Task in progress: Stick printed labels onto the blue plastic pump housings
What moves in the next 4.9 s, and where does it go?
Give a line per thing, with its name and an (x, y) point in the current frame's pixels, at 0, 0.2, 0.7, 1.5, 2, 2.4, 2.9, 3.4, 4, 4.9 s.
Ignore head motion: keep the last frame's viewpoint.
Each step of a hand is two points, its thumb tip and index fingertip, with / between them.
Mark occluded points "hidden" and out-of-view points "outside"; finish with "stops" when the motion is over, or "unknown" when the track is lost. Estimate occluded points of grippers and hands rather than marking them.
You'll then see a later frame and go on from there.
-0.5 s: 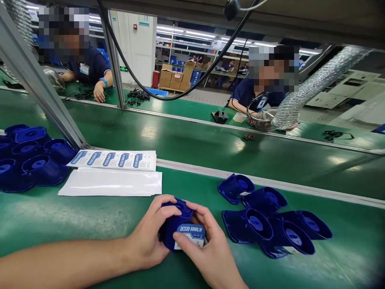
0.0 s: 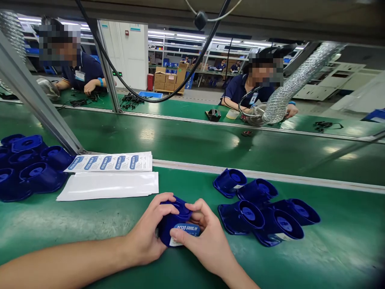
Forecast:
blue plastic pump housing: (174, 222) (174, 222) (173, 209) (172, 213) (170, 215) (170, 216) (169, 219) (170, 220) (171, 227) (172, 222)
blue and white printed label: (185, 234) (183, 237) (182, 213) (178, 216) (176, 217) (176, 218) (175, 226) (175, 226) (174, 233) (176, 228)
left hand: (173, 235)/(178, 214) (172, 232)/(179, 217) (177, 239)/(165, 197) (171, 224)/(170, 199) (172, 223)/(168, 203) (175, 225)/(166, 207) (175, 213)/(164, 213) (172, 210)/(163, 213) (169, 217)/(167, 213) (166, 218)/(170, 206)
right hand: (173, 231)/(188, 214) (175, 224)/(193, 221) (170, 231)/(189, 188) (174, 226)/(177, 202) (173, 228)/(175, 204) (175, 230)/(176, 207) (176, 216)/(179, 215) (163, 236)/(174, 218) (172, 211)/(179, 220) (160, 233)/(167, 217)

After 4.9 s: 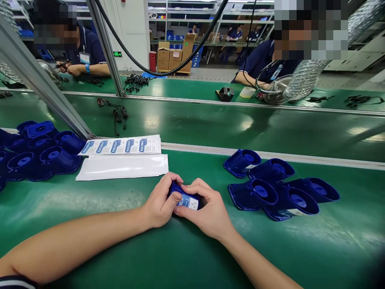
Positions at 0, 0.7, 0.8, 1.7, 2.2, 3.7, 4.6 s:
blue plastic pump housing: (185, 197) (186, 204) (186, 203) (190, 200) (181, 206) (184, 202) (182, 201)
blue and white printed label: (188, 202) (189, 211) (189, 210) (189, 204) (178, 215) (179, 208) (177, 207)
left hand: (180, 193)/(182, 184) (184, 196)/(185, 187) (183, 196)/(185, 188) (174, 185)/(182, 168) (176, 195)/(182, 181) (187, 221)/(180, 175) (188, 233)/(180, 175)
right hand: (173, 207)/(179, 193) (191, 201)/(186, 193) (195, 202)/(191, 191) (204, 203)/(188, 173) (192, 213)/(182, 183) (193, 203)/(187, 186) (191, 202)/(186, 186)

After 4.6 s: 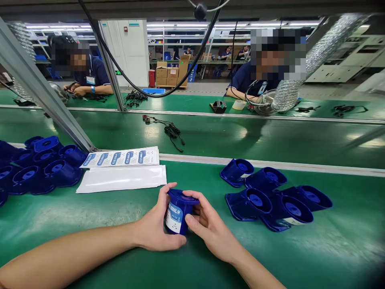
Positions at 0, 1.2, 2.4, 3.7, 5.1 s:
blue plastic pump housing: (179, 212) (184, 212) (181, 216) hidden (338, 236)
blue and white printed label: (174, 218) (181, 224) (178, 222) hidden (362, 251)
sheet of printed labels: (122, 179) (122, 179) (122, 179) (131, 178) (153, 206)
left hand: (185, 245)/(177, 186) (170, 219)/(187, 194) (191, 247)/(181, 199) (129, 198)/(129, 177) (171, 222)/(180, 211)
right hand: (187, 212)/(183, 196) (180, 212)/(188, 185) (187, 233)/(181, 199) (158, 190)/(164, 170) (188, 199)/(186, 186)

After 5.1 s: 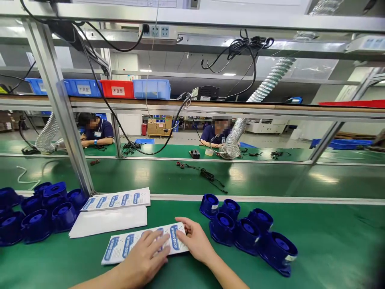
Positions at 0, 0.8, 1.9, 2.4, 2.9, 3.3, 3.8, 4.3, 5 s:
sheet of printed labels: (146, 243) (143, 236) (145, 235) (150, 234) (160, 240) (158, 237) (156, 235) (152, 235) (149, 234)
left hand: (162, 253)/(169, 240) (150, 246)/(150, 255) (152, 244)/(147, 252) (151, 251)/(148, 253) unknown
right hand: (174, 228)/(173, 220) (181, 242)/(179, 253) (175, 243)/(178, 250) (170, 249)/(174, 249) (175, 254)/(178, 255) (173, 247)/(176, 246) (176, 241)/(177, 250) (176, 240)/(178, 251) (177, 240)/(179, 248)

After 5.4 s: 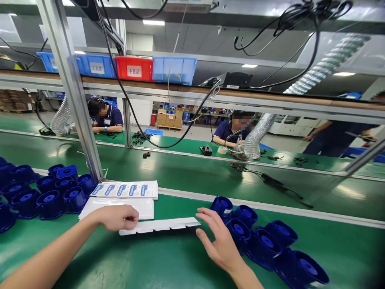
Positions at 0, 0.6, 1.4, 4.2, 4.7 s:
sheet of printed labels: (160, 226) (152, 221) (148, 233) (133, 214) (133, 214)
blue plastic pump housing: (67, 173) (67, 173) (67, 173) (62, 179) (45, 217)
left hand: (130, 229)/(128, 229) (128, 224)/(124, 221) (129, 218)/(124, 218) (81, 166)/(74, 162) (39, 216)/(40, 219)
right hand: (198, 228)/(194, 218) (193, 222)/(189, 225) (185, 225)/(178, 223) unknown

